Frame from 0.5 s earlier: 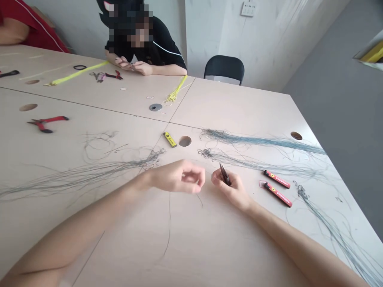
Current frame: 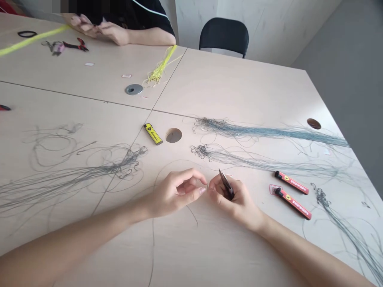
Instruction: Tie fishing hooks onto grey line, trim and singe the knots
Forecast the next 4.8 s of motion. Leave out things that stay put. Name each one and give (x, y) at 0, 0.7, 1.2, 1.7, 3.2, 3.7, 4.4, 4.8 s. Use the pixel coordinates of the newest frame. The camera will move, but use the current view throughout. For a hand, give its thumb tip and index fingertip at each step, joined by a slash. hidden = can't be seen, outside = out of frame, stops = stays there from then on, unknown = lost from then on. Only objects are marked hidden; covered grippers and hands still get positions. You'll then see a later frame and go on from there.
black thread snips: (226, 184) (225, 187) (224, 187) (224, 188) (222, 196) (222, 196) (230, 183) (231, 182)
grey line with hook: (206, 187) (204, 191) (205, 190) (203, 191) (203, 196) (203, 197) (207, 186) (208, 186)
left hand: (203, 190)/(203, 188) (201, 192)/(197, 193) (202, 192)/(200, 192) (201, 191)/(197, 195) (198, 198)/(198, 200) (198, 198)/(198, 200) (206, 185)/(202, 190) (207, 187)/(203, 192)
right hand: (208, 193)/(211, 195) (204, 194)/(203, 196) (205, 194)/(206, 197) (204, 195)/(204, 198) (207, 202)/(207, 202) (208, 204)/(208, 203) (208, 188)/(208, 192) (209, 186)/(210, 191)

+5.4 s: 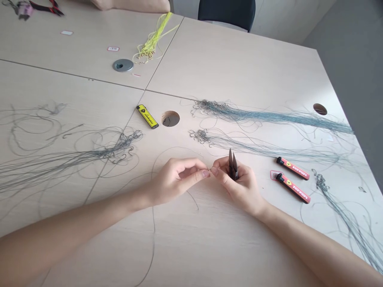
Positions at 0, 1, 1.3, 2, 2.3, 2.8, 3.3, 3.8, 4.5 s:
black thread snips: (233, 165) (227, 178) (226, 178) (222, 163) (214, 165) (220, 171) stops
red lighter: (293, 168) (293, 168) (293, 168) (293, 168) (293, 168) (293, 168) (291, 166) (242, 150) (229, 148)
grey line with hook: (210, 171) (215, 159) (214, 159) (190, 136) (191, 138) (191, 138) (192, 138) (206, 154) (211, 158)
left hand: (209, 171)/(206, 179) (209, 162)/(212, 167) (209, 163)/(211, 168) (188, 137)/(189, 149) (192, 136)/(189, 148) (190, 140)/(188, 146) (196, 136)/(191, 146) (209, 155)/(203, 163) (210, 159)/(204, 169)
right hand: (212, 168)/(214, 174) (227, 153)/(225, 179) (224, 154)/(224, 181) (218, 167)/(219, 160) (212, 173)/(211, 167) (249, 178)/(243, 167) (291, 170)/(282, 163) (225, 154)/(228, 159) (210, 151)/(231, 160)

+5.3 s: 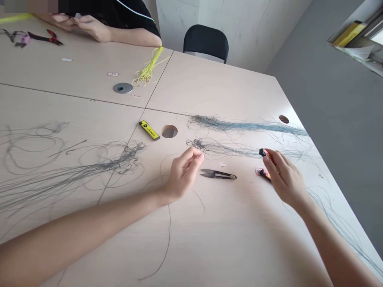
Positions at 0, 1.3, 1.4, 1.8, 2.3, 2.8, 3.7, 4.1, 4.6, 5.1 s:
black thread snips: (218, 175) (218, 175) (218, 175) (215, 173) (247, 155) stops
yellow lighter: (149, 130) (154, 118) (184, 128) (224, 177) (224, 164) (213, 161) stops
red lighter: (265, 154) (274, 166) stops
grey line with hook: (203, 154) (193, 167) (191, 162) (197, 148) (201, 150) (206, 154) stops
left hand: (201, 156)/(198, 166) (196, 156)/(194, 159) (195, 154)/(195, 161) (197, 147)/(197, 156) (200, 149)/(198, 159) (205, 157)/(205, 165) stops
right hand: (263, 159)/(256, 158) (155, 132)/(150, 135) (175, 138)/(174, 143) (220, 176)/(217, 172) (219, 148)/(216, 158) (209, 145)/(214, 169) (209, 151)/(213, 167) (208, 147)/(213, 167) (208, 151)/(213, 168) (211, 146)/(212, 168)

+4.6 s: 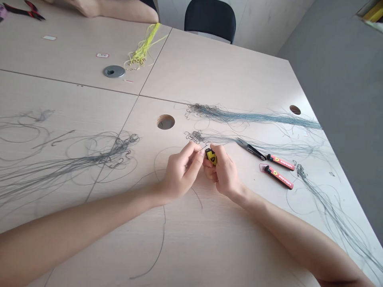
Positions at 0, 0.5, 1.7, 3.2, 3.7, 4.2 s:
yellow lighter: (212, 156) (213, 156) (227, 154) hidden (349, 137) (296, 139)
grey line with hook: (203, 148) (203, 149) (207, 155) (201, 141) (200, 137) (202, 137)
left hand: (203, 152)/(200, 163) (203, 152)/(200, 163) (199, 150)/(196, 147) (198, 137)/(194, 148) (195, 138)/(191, 145) (199, 134)/(192, 141)

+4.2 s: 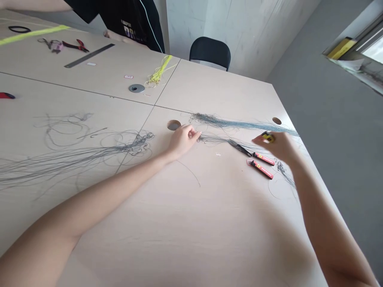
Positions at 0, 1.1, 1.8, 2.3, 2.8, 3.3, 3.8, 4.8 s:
black thread snips: (241, 148) (236, 155) (174, 149) (167, 145) stops
yellow lighter: (269, 138) (254, 157) (184, 153) (156, 177) (155, 178) (157, 177) (160, 178) (160, 178)
left hand: (199, 133)/(193, 138) (205, 139)/(209, 138) (131, 152)/(134, 155) (136, 150)/(135, 154) (135, 147)/(133, 150) (138, 155)/(137, 158) (135, 151)/(130, 155) (140, 151)/(140, 153)
right hand: (257, 139)/(264, 144) (237, 158)/(240, 160) (178, 150)/(181, 146) (160, 181)/(153, 171) (156, 188)/(154, 174) (159, 182)/(157, 175) (164, 171)/(162, 171) (167, 166)/(164, 169)

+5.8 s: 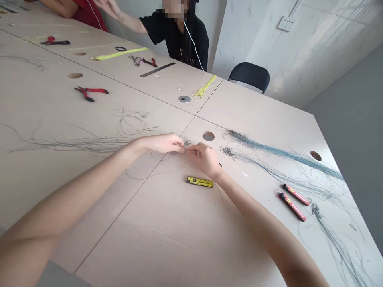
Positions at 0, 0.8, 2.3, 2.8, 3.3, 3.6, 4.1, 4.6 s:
black thread snips: (219, 163) (219, 163) (219, 163) (219, 163) (219, 163) (219, 163) (219, 163) (207, 154)
grey line with hook: (186, 150) (193, 149) hidden hidden (217, 159) (208, 160) (188, 132) (160, 93)
left hand: (182, 150)/(180, 154) (183, 153)/(182, 154) (176, 145)/(176, 150) (177, 145)/(174, 149) (203, 152)/(206, 153) (203, 166)/(203, 170) unknown
right hand: (188, 152)/(184, 153) (196, 148)/(193, 150) unknown

